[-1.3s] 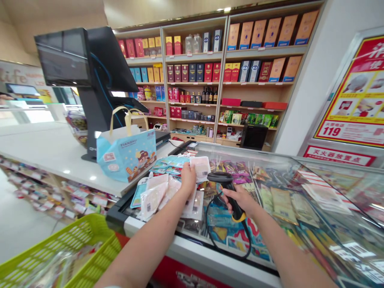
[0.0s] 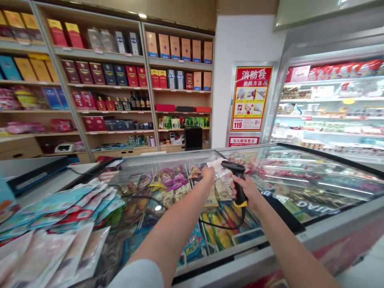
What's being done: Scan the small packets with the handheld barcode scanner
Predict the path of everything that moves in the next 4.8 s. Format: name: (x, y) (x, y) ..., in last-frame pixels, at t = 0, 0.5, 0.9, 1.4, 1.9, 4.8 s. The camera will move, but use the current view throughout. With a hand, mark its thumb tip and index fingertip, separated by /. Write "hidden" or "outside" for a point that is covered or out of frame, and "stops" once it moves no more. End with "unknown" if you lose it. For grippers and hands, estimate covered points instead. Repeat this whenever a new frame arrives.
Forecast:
black and yellow barcode scanner: (238, 181) (238, 182) (213, 187) (150, 210) (143, 214) (226, 182)
small white snack packet: (188, 180) (223, 171) hidden hidden hidden hidden
right hand: (228, 177)/(231, 179) (230, 179)/(232, 180) (204, 185)/(208, 188) (138, 210)/(148, 213) (130, 215)/(141, 219) (217, 179)/(220, 181)

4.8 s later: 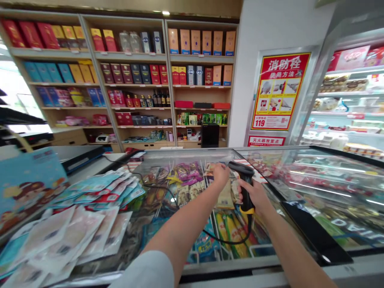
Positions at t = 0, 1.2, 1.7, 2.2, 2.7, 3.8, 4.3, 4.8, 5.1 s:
black and yellow barcode scanner: (245, 185) (157, 207) (155, 206) (158, 203) (157, 206) (198, 194) (259, 194) (253, 196) (219, 195)
small white snack packet: (48, 232) (37, 245) (38, 221) (119, 185) (120, 187) (171, 181) (207, 190) (240, 199) (262, 204)
left hand: (227, 169)/(226, 168) (64, 235)/(44, 239) (58, 214)/(64, 211) (126, 182)/(132, 185) (125, 183)/(131, 186) (173, 179)/(173, 178) unknown
right hand: (235, 180)/(238, 182) (146, 208)/(154, 215) (143, 208)/(152, 208) (145, 205)/(156, 210) (145, 207)/(154, 210) (186, 193)/(193, 195) (247, 189)/(248, 190) (241, 193)/(245, 195) (208, 190)/(214, 198)

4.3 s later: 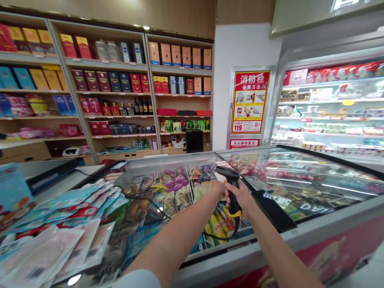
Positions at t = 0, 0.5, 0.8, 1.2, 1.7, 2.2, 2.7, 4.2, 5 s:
black and yellow barcode scanner: (232, 187) (228, 190) (200, 193) (144, 211) (137, 215) (141, 211) (140, 213) (259, 198) (205, 197)
small white snack packet: (190, 190) (219, 195) (238, 197) (238, 197) (238, 197) (238, 197) (238, 197) hidden hidden
small white snack packet: (42, 254) (42, 254) (42, 254) (42, 254) (23, 274) (105, 197) (102, 199) (234, 188) (240, 200)
right hand: (222, 184)/(225, 186) (218, 189)/(222, 190) (190, 190)/(196, 196) (133, 214)/(145, 216) (124, 218)/(136, 219) (130, 214)/(140, 215) (128, 218)/(137, 219) (244, 193)/(249, 199) (194, 197)/(201, 201)

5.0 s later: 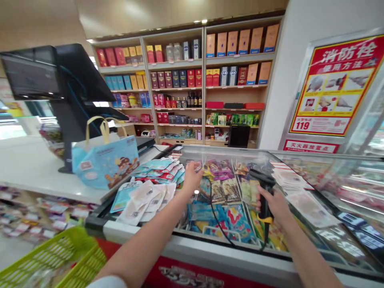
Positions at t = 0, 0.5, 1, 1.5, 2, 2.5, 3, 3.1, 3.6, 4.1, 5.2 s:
black and yellow barcode scanner: (265, 191) (207, 177) (207, 180) (206, 181) (204, 185) (244, 190) (313, 203) (323, 206) (325, 207) (257, 189) (209, 172)
small white snack packet: (143, 194) (143, 196) (151, 171) (179, 165) (180, 166) (215, 169) (283, 186) (294, 187) (304, 204) stops
small white snack packet: hidden hidden hidden (139, 202) (139, 202) (139, 202) (139, 202) (139, 202) (139, 202) (139, 202) (184, 160)
left hand: (202, 170)/(200, 165) (143, 202)/(133, 198) (152, 171)/(150, 169) (175, 163)/(176, 163) (177, 164)/(177, 165) (212, 166)/(210, 168) (277, 180)/(273, 180) (284, 184)/(282, 183) (287, 191)/(279, 179) (214, 171)/(210, 166) (182, 162)/(183, 159)
right hand: (253, 187)/(259, 194) (198, 177)/(204, 181) (199, 179)/(205, 182) (198, 181)/(202, 187) (196, 184)/(200, 187) (233, 185)/(239, 194) (299, 193)/(304, 205) (308, 195)/(311, 207) (309, 197)/(316, 205) (246, 183)/(251, 191) (201, 174)/(207, 177)

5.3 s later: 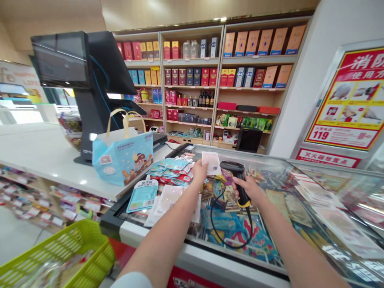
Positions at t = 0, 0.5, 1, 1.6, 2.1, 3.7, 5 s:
black and yellow barcode scanner: (239, 179) (236, 187) (235, 188) (282, 195) (364, 216) (236, 184) (239, 189)
small white snack packet: (211, 163) (211, 166) (211, 165) (246, 172) hidden hidden hidden
left hand: (207, 164)/(208, 162) (206, 166)/(207, 166) (206, 166)/(207, 166) (242, 169)/(239, 172) unknown
right hand: (230, 178)/(235, 184) (228, 185)/(233, 191) (228, 186)/(232, 193) (270, 191)/(274, 196) (342, 207)/(348, 215) (229, 180)/(233, 187) (232, 186)/(236, 194)

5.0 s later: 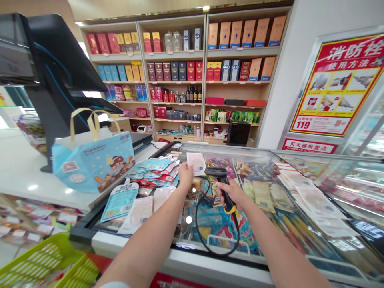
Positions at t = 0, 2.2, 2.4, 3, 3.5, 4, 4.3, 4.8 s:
black and yellow barcode scanner: (223, 186) (240, 182) (224, 183) (220, 187) (222, 182) (221, 187) (220, 188) (230, 185)
small white snack packet: (163, 198) (163, 198) (163, 198) (170, 207) (196, 162) (197, 164) (197, 163) (205, 164)
right hand: (215, 183)/(219, 191) (230, 178)/(236, 185) (214, 179)/(220, 187) (210, 183)/(216, 190) (213, 181)/(217, 184) (213, 184)/(217, 193) (211, 186)/(216, 194) (222, 181)/(226, 189)

